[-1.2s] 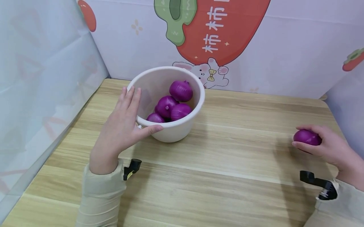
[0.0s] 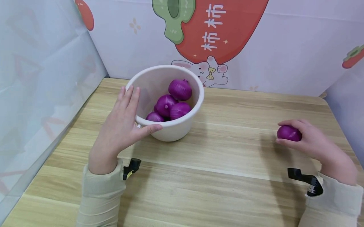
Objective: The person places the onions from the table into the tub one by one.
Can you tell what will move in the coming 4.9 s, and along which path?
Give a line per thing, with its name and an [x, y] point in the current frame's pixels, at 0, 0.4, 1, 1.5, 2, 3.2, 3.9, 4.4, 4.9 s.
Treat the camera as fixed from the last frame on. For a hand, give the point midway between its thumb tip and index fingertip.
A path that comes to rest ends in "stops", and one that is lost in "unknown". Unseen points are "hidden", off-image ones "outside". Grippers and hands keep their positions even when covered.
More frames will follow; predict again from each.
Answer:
purple onion: [289, 134] [285, 134] [279, 135] [274, 135] [270, 135] [260, 133] [254, 129] [248, 126] [241, 124]
right hand: [279, 134] [276, 134] [269, 135] [265, 136] [260, 136] [251, 134] [244, 131] [238, 129] [230, 126]

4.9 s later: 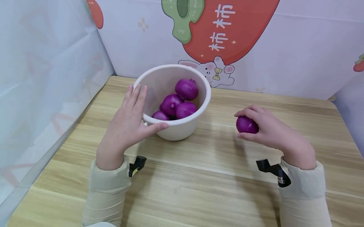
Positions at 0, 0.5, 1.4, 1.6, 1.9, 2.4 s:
purple onion: [247, 125] [246, 121] [242, 114] [241, 111] [238, 107] [228, 103]
right hand: [237, 127] [235, 124] [231, 117] [230, 114] [226, 111] [215, 106]

